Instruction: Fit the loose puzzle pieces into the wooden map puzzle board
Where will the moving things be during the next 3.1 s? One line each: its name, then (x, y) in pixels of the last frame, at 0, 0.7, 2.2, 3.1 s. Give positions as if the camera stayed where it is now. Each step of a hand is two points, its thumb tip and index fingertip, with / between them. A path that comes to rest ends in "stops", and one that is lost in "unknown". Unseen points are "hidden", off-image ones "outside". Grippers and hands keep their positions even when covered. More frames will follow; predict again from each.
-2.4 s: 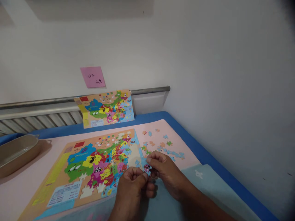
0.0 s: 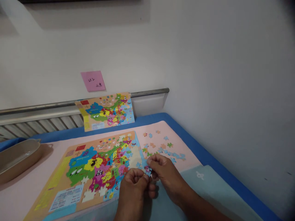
pink and blue puzzle piece: (148, 170) (149, 170) (164, 151) (150, 169)
left hand: (151, 173)/(144, 177) (145, 173)/(140, 171) (148, 143)/(145, 146) (144, 173)/(139, 170)
right hand: (147, 160)/(149, 165) (146, 159)/(149, 164) (163, 143)/(164, 147) (147, 157)/(150, 163)

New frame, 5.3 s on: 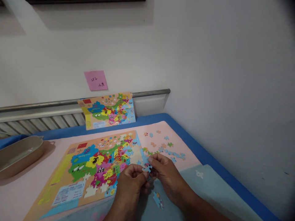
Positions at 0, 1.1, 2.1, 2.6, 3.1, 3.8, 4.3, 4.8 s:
right hand: (148, 157)/(151, 163) (148, 156)/(151, 163) (147, 157)/(150, 164) (147, 158)/(149, 163) (146, 159)/(147, 161) stops

